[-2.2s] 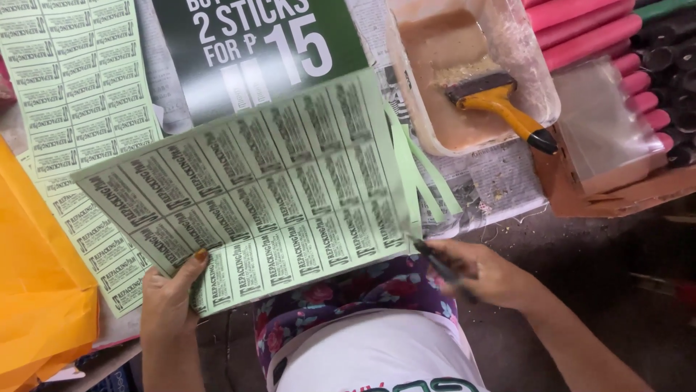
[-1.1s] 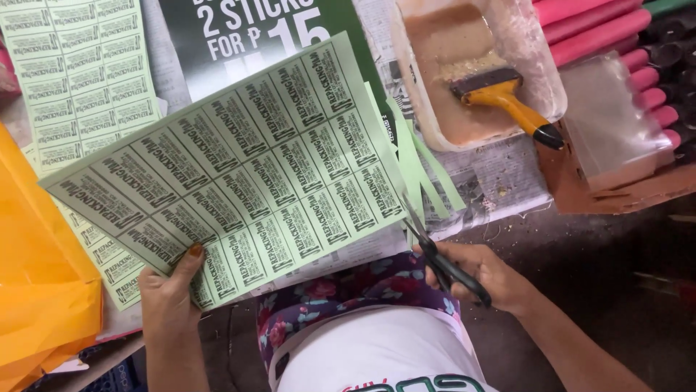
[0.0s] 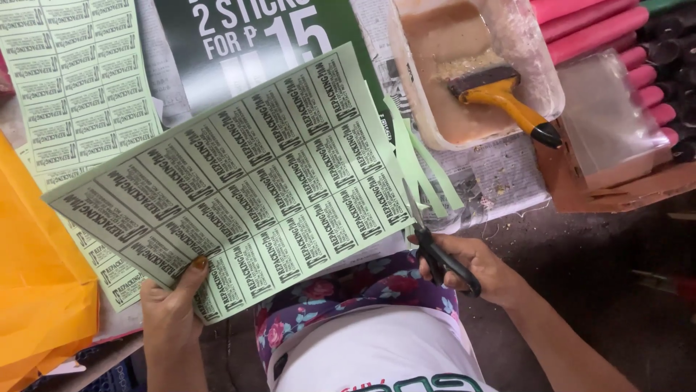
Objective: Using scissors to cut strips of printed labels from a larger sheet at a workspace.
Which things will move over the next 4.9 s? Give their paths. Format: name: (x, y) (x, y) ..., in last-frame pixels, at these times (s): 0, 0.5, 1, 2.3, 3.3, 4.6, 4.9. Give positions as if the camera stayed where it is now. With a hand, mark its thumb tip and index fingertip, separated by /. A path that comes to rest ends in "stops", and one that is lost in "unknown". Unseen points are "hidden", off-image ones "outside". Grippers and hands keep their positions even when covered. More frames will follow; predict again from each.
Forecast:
black-handled scissors: (427, 242) (422, 243) (427, 244) (442, 239) (444, 215) (442, 208) (440, 193)
green printed label sheet: (245, 191) (242, 193) (248, 195) (273, 198) (290, 209) (301, 229) (312, 237)
left hand: (202, 263)/(203, 256) (201, 264)/(204, 260) (203, 268)/(200, 255) (218, 263)/(220, 255) (227, 270)/(229, 257) (235, 275)/(225, 275) (243, 276)/(240, 276)
right hand: (448, 278)/(412, 239) (432, 284)/(410, 243) (441, 279)/(411, 246) (436, 261)/(427, 263) (459, 237)/(426, 226) (442, 226)/(446, 239) (446, 210)/(413, 201)

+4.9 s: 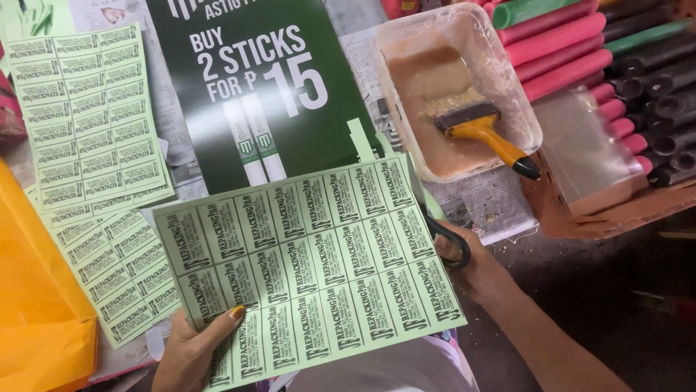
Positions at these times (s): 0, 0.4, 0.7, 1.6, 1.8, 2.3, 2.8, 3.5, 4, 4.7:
black-handled scissors: (432, 224) (434, 227) (430, 209) (427, 191) (425, 192) (431, 212) (401, 206) (406, 212) (405, 223) (401, 224)
green printed label sheet: (310, 270) (316, 274) (319, 260) (290, 228) (236, 206) (60, 111) (90, 140) stops
large yellow envelope: (38, 283) (38, 283) (38, 283) (38, 283) (38, 283) (38, 283) (38, 283) (11, 282) (4, 277) outside
left hand: (242, 311)/(239, 311) (244, 308)/(244, 301) (256, 298)/(251, 297) (236, 278)/(210, 274) (199, 264)/(166, 275) (90, 165)/(96, 163) (116, 382)/(115, 367) (81, 339)/(79, 356) (108, 331)/(106, 341) (67, 336)/(72, 341)
right hand: (437, 241)/(406, 232) (437, 241)/(409, 232) (432, 225)/(408, 216) (418, 224)/(420, 199) (414, 232)/(418, 203) (420, 253)/(426, 215) (395, 249)/(398, 209) (400, 259)/(402, 215) (402, 269)/(400, 224) (400, 270)/(399, 223)

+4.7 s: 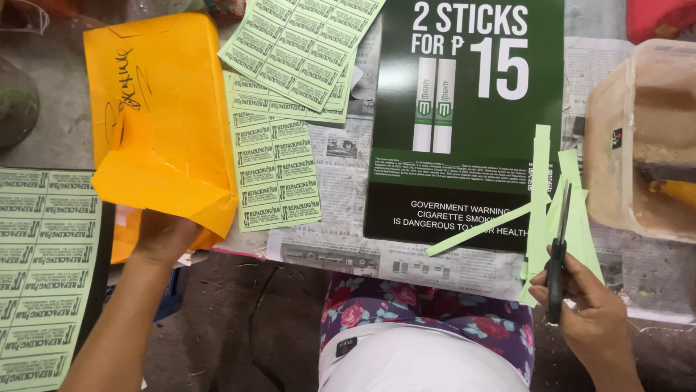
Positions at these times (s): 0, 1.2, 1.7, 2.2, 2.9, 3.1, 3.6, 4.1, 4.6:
black-handled scissors: (558, 254) (545, 248) (543, 262) (578, 292) (554, 280) (553, 286) (548, 295) (566, 310) (578, 300)
green printed label sheet: hidden (168, 282) hidden hidden (343, 256) (340, 263) (331, 228) (395, 175) (400, 179)
large yellow envelope: (161, 128) (271, 190) stops
left hand: (203, 205)/(205, 211) (168, 301)/(169, 311) unknown
right hand: (535, 297)/(552, 251) (526, 289)/(535, 244) (525, 301)/(538, 257) (556, 333)/(572, 291) (539, 329)/(550, 283) (538, 328)/(548, 281) (540, 340)/(543, 293) (578, 355)/(545, 302) (582, 343)/(558, 292)

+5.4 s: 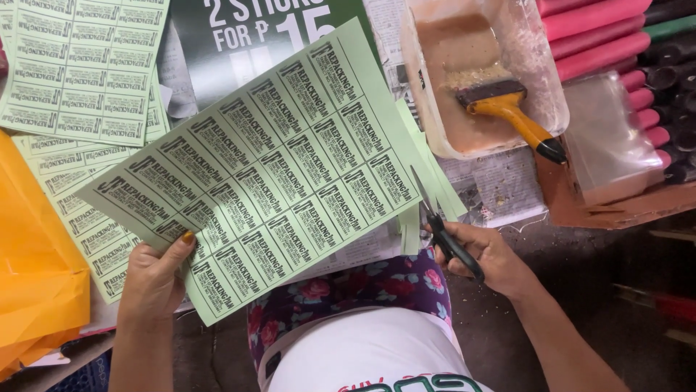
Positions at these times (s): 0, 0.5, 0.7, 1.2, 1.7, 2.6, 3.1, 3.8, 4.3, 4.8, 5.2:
black-handled scissors: (438, 229) (442, 237) (442, 234) (450, 232) (450, 220) (441, 181) (425, 161) (284, 7) outside (443, 251) (442, 224)
green printed label sheet: (263, 177) (286, 200) (288, 199) (308, 219) (313, 229) (319, 223) (259, 143) (287, 108) (306, 162) (257, 147) (275, 151)
left hand: (189, 241)/(191, 236) (202, 245)/(206, 240) (206, 246)/(211, 242) (220, 258)/(227, 258) (224, 265)/(231, 271) (228, 248)/(237, 253) (200, 240)/(202, 235) (190, 205)/(59, 176) (219, 169)/(228, 169) (206, 219)/(169, 234) (211, 218)/(201, 230)
right hand: (447, 267)/(429, 227) (445, 267)/(429, 235) (442, 268)/(429, 237) (452, 259)/(426, 230) (456, 244)/(436, 238) (441, 198)/(425, 192) (420, 177)/(408, 165) (319, 91)/outside (436, 83)/outside (447, 285)/(431, 248) (447, 263)/(435, 227)

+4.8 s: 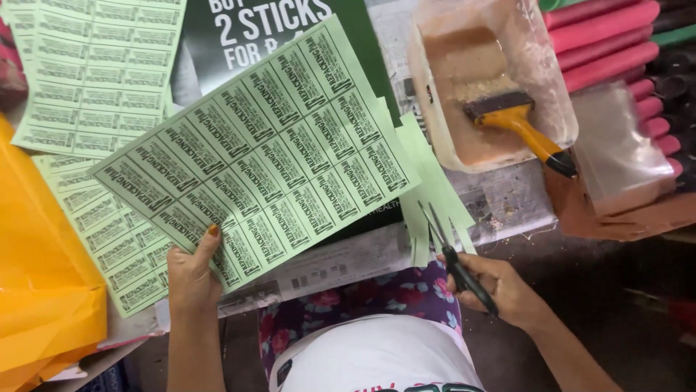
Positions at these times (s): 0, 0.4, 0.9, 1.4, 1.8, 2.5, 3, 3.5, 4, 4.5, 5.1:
black-handled scissors: (452, 260) (451, 233) (449, 232) (451, 236) (468, 250) (464, 230) (467, 215) (454, 186) (351, 121) (345, 73) (366, 113)
green printed label sheet: (266, 158) (284, 162) (281, 165) (296, 178) (319, 196) (322, 216) (333, 222) (310, 229) (313, 229) (262, 172) (299, 191)
left hand: (218, 231)/(182, 245) (222, 229)/(212, 241) (231, 232)/(229, 228) (245, 240)/(213, 242) (255, 252)/(253, 272) (257, 264)/(263, 265) (262, 262)/(267, 266) (245, 263)/(250, 271) (223, 246)/(233, 256) (109, 210)/(153, 186) (273, 237)/(277, 236)
right hand: (457, 295)/(440, 257) (457, 273)/(444, 237) (452, 272)/(442, 236) (451, 273)/(440, 238) (455, 268)/(439, 241) (462, 258)/(442, 232) (463, 238)/(450, 234) (449, 210)/(437, 192) (364, 177)/(342, 125) (340, 141)/(331, 86) (356, 155)/(367, 119)

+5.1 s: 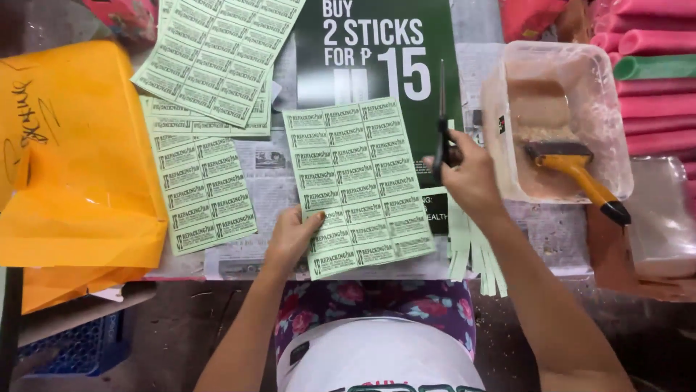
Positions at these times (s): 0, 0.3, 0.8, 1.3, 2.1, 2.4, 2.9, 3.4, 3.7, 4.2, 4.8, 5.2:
black-handled scissors: (443, 131) (479, 245) (437, 263) (434, 254) (433, 251) (429, 250) (429, 256) (428, 248) (423, 233) (423, 214) (428, 192) (426, 176)
green printed label sheet: (357, 187) (342, 152) (359, 113) (363, 116) (362, 120) (363, 131) (365, 144) (370, 163) (373, 172) (375, 186) (374, 178) (375, 183)
left hand: (324, 223)/(325, 223) (312, 198)/(315, 203) (321, 171)/(324, 172) (325, 168)/(330, 170) (326, 172)/(330, 174) (327, 183)/(333, 182) (334, 198)/(341, 200) (337, 211)/(342, 213) (340, 219)/(347, 221) (342, 225)/(350, 226) (338, 217)/(346, 216) (340, 219)/(349, 218)
right hand: (424, 165)/(441, 137) (472, 284)/(473, 247) (440, 299)/(426, 263) (436, 287)/(424, 255) (431, 288)/(423, 255) (430, 287)/(419, 256) (422, 280)/(414, 259) (423, 267)/(413, 254) (424, 252)/(413, 241) (418, 224)/(408, 229) (416, 195)/(417, 212) (420, 180)/(418, 195)

